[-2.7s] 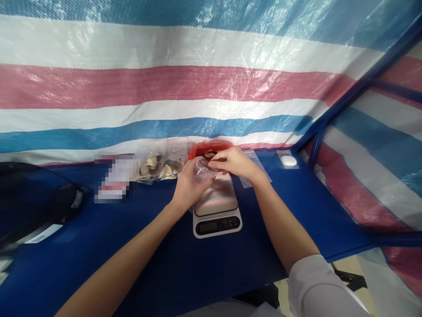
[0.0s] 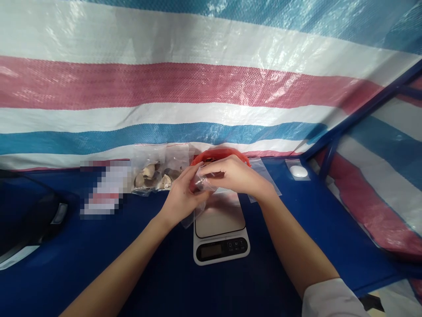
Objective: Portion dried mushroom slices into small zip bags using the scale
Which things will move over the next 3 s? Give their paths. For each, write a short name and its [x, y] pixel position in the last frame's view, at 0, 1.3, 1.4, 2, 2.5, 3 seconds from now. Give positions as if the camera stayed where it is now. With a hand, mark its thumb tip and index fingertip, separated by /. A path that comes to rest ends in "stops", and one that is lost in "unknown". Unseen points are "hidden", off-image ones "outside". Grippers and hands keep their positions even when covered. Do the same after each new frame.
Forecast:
small clear zip bag: [199, 190] [192, 181] [193, 182] [196, 182] [195, 182] [198, 184]
dried mushroom slice: hidden hidden hidden [213, 164] [215, 168] [203, 173]
left hand: [211, 189]/[208, 164] [201, 180]/[197, 162] [202, 181]/[197, 162] [204, 182]/[200, 163] [203, 182]/[200, 162] [208, 186]/[206, 163]
right hand: [207, 179]/[202, 185] [209, 163]/[209, 163] [210, 164]/[209, 163] [210, 163]/[211, 161] [215, 161]/[213, 160] [204, 172]/[200, 172]

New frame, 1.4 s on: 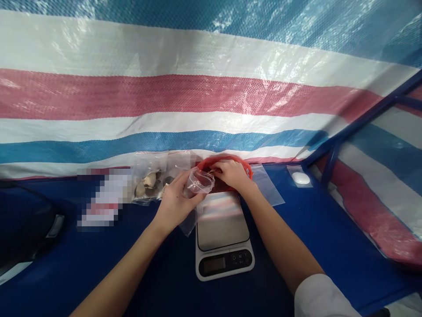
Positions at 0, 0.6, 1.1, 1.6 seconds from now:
dried mushroom slice: hidden [215, 171] [217, 175] [206, 182]
left hand: [205, 190]/[200, 170] [207, 191]/[203, 171] [206, 191]/[202, 170] [211, 196]/[209, 172]
right hand: [212, 171]/[211, 169] [212, 170]/[213, 168] [217, 168]/[215, 167] [208, 181]/[204, 182]

